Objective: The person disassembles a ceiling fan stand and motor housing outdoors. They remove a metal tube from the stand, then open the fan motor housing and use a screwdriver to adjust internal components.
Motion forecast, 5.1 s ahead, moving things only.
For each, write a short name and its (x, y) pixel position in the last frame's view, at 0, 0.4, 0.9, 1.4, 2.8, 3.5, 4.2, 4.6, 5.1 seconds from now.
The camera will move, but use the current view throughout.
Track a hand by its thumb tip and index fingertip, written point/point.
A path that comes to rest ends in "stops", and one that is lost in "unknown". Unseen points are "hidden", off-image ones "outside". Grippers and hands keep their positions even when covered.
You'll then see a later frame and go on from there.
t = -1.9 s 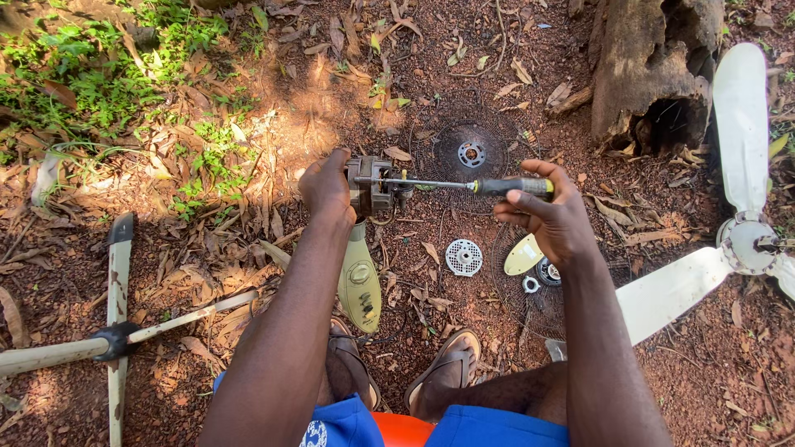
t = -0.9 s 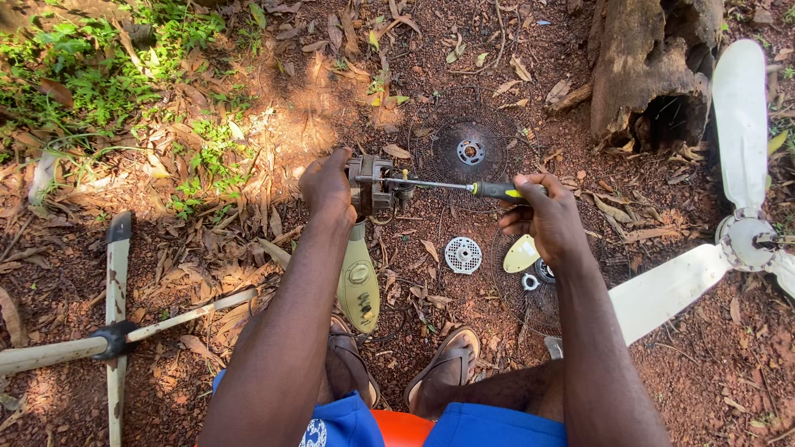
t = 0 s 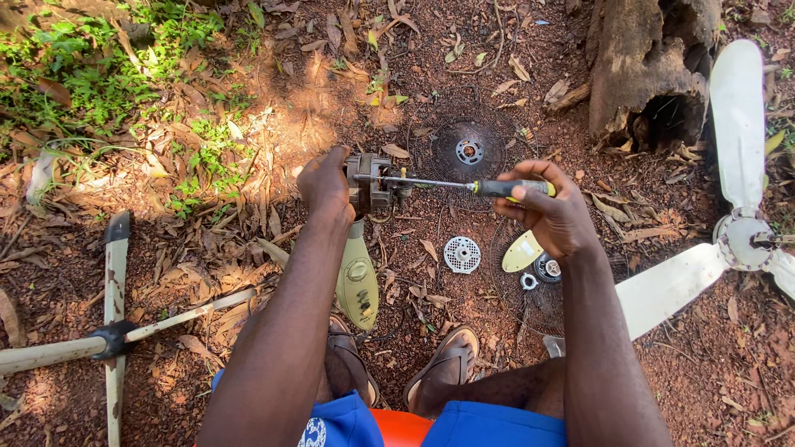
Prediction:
metal fan motor with olive-green neck: (370, 184) (371, 184) (369, 184) (370, 182) (374, 184) (399, 198) (399, 199) (391, 202) (405, 221)
black and yellow screwdriver: (478, 187) (475, 194) (474, 199) (475, 191) (507, 170) (469, 155) (503, 153) (633, 159) (623, 174)
long metal screw: hidden hidden hidden hidden (382, 178) (407, 197) (444, 187) (486, 228) (528, 267)
left hand: (346, 153)/(342, 158) (344, 152)/(342, 157) (346, 151)/(343, 158) (345, 154)/(341, 157) (347, 154)/(340, 152) (379, 169)/(374, 167) (377, 169)/(369, 168) (373, 168)/(362, 168) (393, 187)/(384, 183)
right hand: (524, 191)/(523, 180) (514, 184)/(511, 180) (516, 181)/(510, 186) (522, 188)/(526, 183) (561, 166)/(556, 169) (426, 200)/(438, 187) (458, 194)/(471, 182) (577, 176)/(596, 172) (578, 192)/(593, 190)

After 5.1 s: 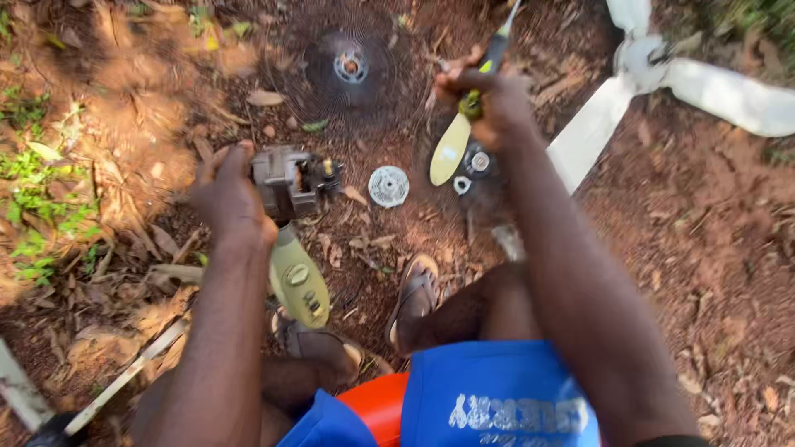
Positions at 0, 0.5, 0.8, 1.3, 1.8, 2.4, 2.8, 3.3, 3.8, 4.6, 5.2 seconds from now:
metal fan motor with olive-green neck: (288, 183) (370, 208) (404, 192) (360, 213) (275, 186) (259, 192) (249, 185) (248, 190) (224, 196) (235, 193) (226, 194)
black and yellow screwdriver: (501, 37) (539, 177) (502, 183) (480, 141) (379, 87) (374, 178) (359, 168) (381, 166) (383, 132) (369, 141) (358, 148)
long metal screw: (449, 173) (492, 188) (463, 191) hidden hidden hidden hidden hidden hidden hidden hidden
left hand: (252, 150)/(242, 148) (349, 167)/(342, 164) (384, 153)/(384, 153) (330, 171)/(335, 171) (219, 177)/(223, 177) (201, 163)/(163, 172) (194, 172)/(173, 189) (184, 169)/(184, 167) (157, 182)/(153, 138) (185, 180)/(179, 164) (174, 177)/(173, 170)
right hand: (462, 77)/(477, 68) (506, 198)/(516, 195) (471, 193)/(480, 191) (463, 151)/(459, 164) (404, 136)/(401, 113) (419, 157)/(427, 120) (407, 145)/(410, 119) (430, 142)/(432, 117) (452, 129)/(464, 102) (429, 122)/(438, 113) (411, 168)/(410, 141)

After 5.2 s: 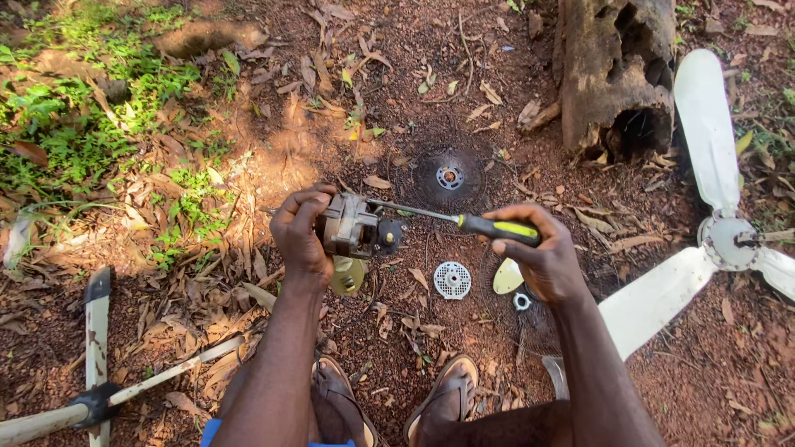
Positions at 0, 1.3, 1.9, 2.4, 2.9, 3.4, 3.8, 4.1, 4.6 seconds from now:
metal fan motor with olive-green neck: (352, 226) (382, 236) (367, 235) (365, 235) (369, 223) stops
black and yellow screwdriver: (461, 220) (476, 247) (467, 251) (460, 247) (469, 227) (474, 222) (477, 213) (473, 221) (469, 227)
left hand: (324, 203)/(324, 198) (371, 211)/(369, 206) (353, 207)/(352, 200) (354, 206)/(349, 206) (346, 201)/(344, 194) (349, 201)/(347, 194) (351, 202)/(348, 196) (346, 201)/(343, 196) (345, 198)/(342, 197)
right hand: (502, 246)/(505, 225) (490, 265)/(492, 245) (488, 265)/(473, 250) (472, 266)/(471, 244) (515, 221)/(509, 227) (527, 205)/(510, 226) (527, 221)/(520, 213) (519, 231)/(516, 222) (517, 219)/(498, 231)

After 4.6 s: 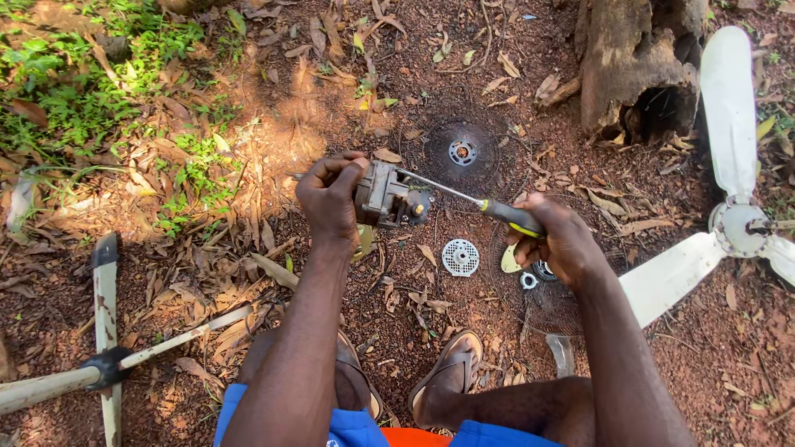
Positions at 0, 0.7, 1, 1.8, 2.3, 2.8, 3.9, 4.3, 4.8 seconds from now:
right hand: (535, 198)/(513, 210) (542, 200)/(525, 200) (542, 197)/(532, 195) (535, 194)/(521, 202) (534, 207)/(535, 192) (532, 195)/(522, 202) (540, 196)/(519, 202) (532, 191)/(513, 198) (531, 196)/(514, 197)

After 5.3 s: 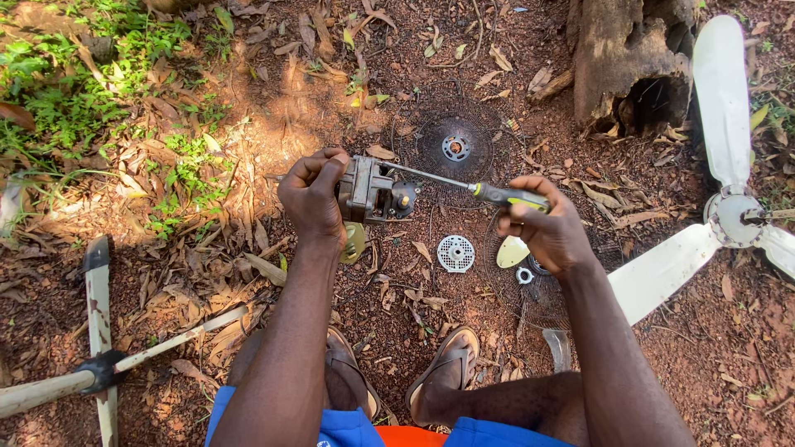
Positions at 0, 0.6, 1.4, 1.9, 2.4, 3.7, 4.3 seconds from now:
metal fan motor with olive-green neck: (366, 190) (370, 191) (367, 196) (370, 196) (359, 190) (341, 177) (345, 185)
black and yellow screwdriver: (476, 189) (479, 186) (473, 199) (481, 189) (473, 184) (464, 172) (466, 171)
left hand: (341, 165)/(335, 166) (341, 170)/(336, 168) (343, 170)/(339, 170) (343, 170)/(338, 171) (335, 166)/(331, 164) (301, 158)/(302, 161) (311, 158)/(313, 157)
right hand: (518, 202)/(513, 190) (524, 196)/(523, 183) (520, 196)/(512, 197) (537, 187)/(518, 198) (522, 195)/(524, 188) (522, 168)/(515, 162) (522, 169)/(525, 163)

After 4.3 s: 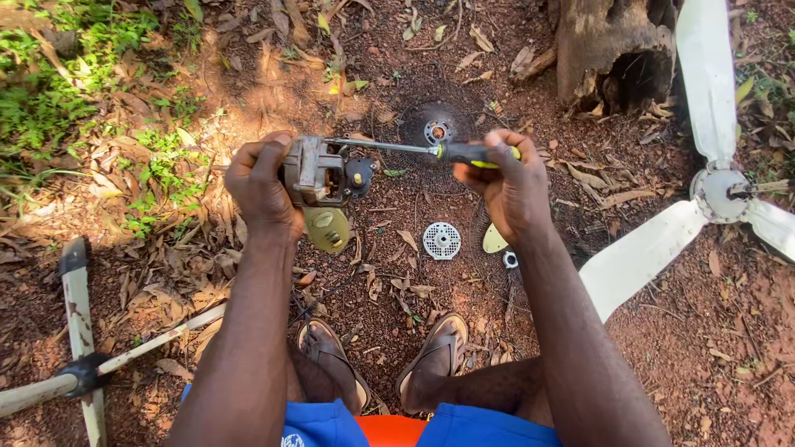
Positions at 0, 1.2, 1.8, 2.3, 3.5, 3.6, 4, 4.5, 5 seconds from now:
metal fan motor with olive-green neck: (316, 171) (317, 169) (320, 170) (321, 170) (321, 170) (323, 172) (326, 171) (371, 195) (369, 200)
black and yellow screwdriver: (437, 150) (435, 147) (438, 147) (439, 153) (442, 152) (445, 153) (495, 108) (453, 167) (457, 179)
long metal screw: hidden (331, 141) (331, 141) (331, 141) (331, 141) (331, 141) (331, 141) (331, 141) (395, 176)
left hand: (278, 145)/(280, 144) (282, 143)/(280, 145) (288, 145)/(286, 146) (290, 144)/(288, 145) (289, 143)/(285, 145) (290, 144)/(287, 144) (293, 144)/(291, 147) (344, 171)/(340, 171) (343, 176)/(338, 174)
right hand: (492, 143)/(497, 138) (484, 152)/(487, 136) (494, 139)/(493, 139) (490, 141)/(484, 131) (497, 151)/(501, 138) (499, 150)/(503, 142) (536, 134)/(522, 133) (410, 177)/(409, 162) (415, 187)/(416, 181)

